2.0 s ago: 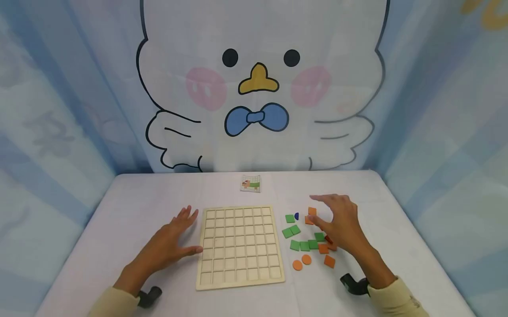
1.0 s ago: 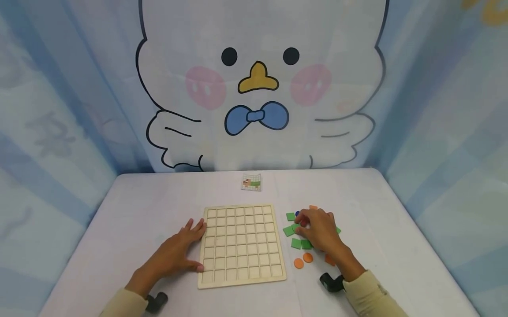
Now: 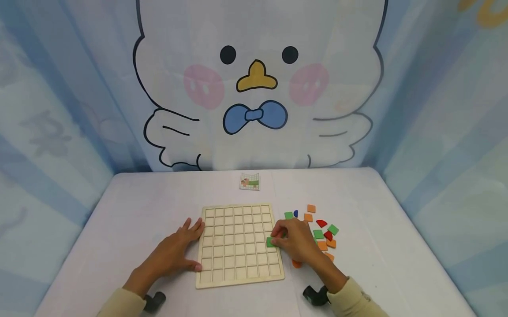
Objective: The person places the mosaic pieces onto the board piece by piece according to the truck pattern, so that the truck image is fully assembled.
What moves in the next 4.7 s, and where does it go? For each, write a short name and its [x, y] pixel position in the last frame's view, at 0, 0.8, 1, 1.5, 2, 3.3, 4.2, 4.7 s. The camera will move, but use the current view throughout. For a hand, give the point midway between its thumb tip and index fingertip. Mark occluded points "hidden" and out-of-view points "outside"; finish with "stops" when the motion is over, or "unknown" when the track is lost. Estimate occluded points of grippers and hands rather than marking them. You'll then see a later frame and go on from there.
green square tile: hidden hidden hidden [285, 229] [283, 230] [270, 236] stops
right hand: [273, 238] [273, 242] [274, 241] [284, 228] [284, 228] [272, 231] [290, 214] [287, 217]

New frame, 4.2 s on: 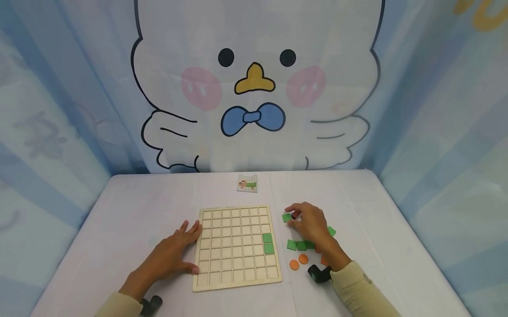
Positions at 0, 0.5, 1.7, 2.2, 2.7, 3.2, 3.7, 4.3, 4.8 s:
green square tile: [287, 217] [286, 220] [258, 245] [258, 249] stops
green square tile: [292, 246] [292, 246] hidden hidden hidden [291, 245] [285, 244] [262, 239] [258, 239]
right hand: [288, 215] [285, 219] [260, 242] [260, 248] [275, 238] [293, 242] [288, 240] [265, 235] [259, 236]

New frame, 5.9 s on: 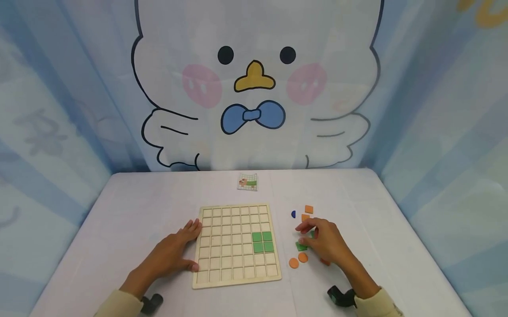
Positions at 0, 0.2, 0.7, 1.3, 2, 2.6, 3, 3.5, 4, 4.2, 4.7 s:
green square tile: [301, 247] [300, 245] [295, 242] [273, 235] [247, 244] stops
green square tile: [309, 242] [309, 242] [309, 242] [309, 242] [309, 242] [309, 242] [309, 242] [308, 241] [308, 241] [306, 240] [293, 240]
right hand: [299, 234] [302, 241] [295, 240] [277, 234] [250, 242] [249, 245] [253, 243] [283, 237] [308, 239] [307, 239] [294, 239]

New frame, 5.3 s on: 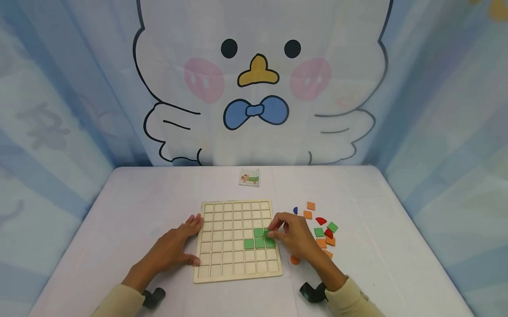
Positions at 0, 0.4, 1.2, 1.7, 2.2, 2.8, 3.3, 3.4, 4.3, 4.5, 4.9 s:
green square tile: [268, 234] [249, 239] [238, 245] stops
green square tile: [319, 232] [319, 232] [319, 232] [319, 232] [319, 232] [319, 232] [319, 232] [319, 232] [306, 236] [296, 233] [272, 231]
right hand: [270, 231] [252, 237] [239, 242] [243, 240] [267, 228] [302, 224] [321, 227] [321, 227] [307, 232] [297, 230] [275, 226]

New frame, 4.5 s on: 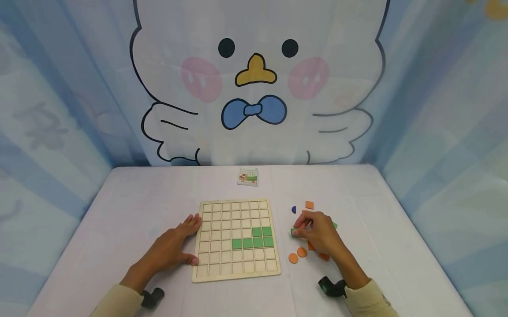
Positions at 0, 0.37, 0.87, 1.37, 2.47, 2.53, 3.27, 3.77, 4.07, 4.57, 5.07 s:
green square tile: [294, 232] [270, 231] [251, 229] [247, 232] stops
green square tile: [335, 225] [335, 225] [335, 225] [335, 225] [335, 225] [335, 225] [335, 225] [331, 225] [332, 225] [326, 225] [304, 221]
right hand: [295, 229] [274, 226] [253, 225] [249, 229] [281, 223] [284, 223] [320, 221] [331, 225] [333, 225] [328, 224] [307, 220]

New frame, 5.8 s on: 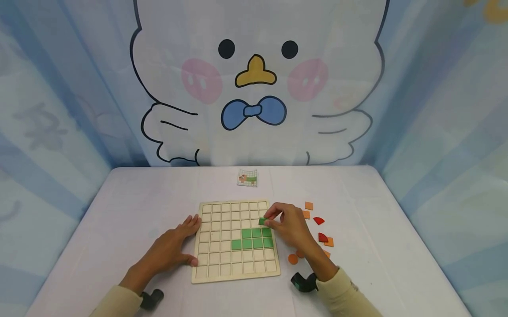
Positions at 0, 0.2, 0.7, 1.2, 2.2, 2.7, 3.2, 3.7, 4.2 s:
green square tile: [263, 221] [253, 223] [240, 230] [236, 234] stops
orange square tile: [306, 215] [306, 215] [306, 215] [306, 215] [305, 214] [305, 214] [305, 215] [304, 215] [297, 221]
right hand: [266, 220] [256, 222] [242, 227] [239, 232] [284, 217] [301, 214] [305, 215] [306, 215] [299, 220]

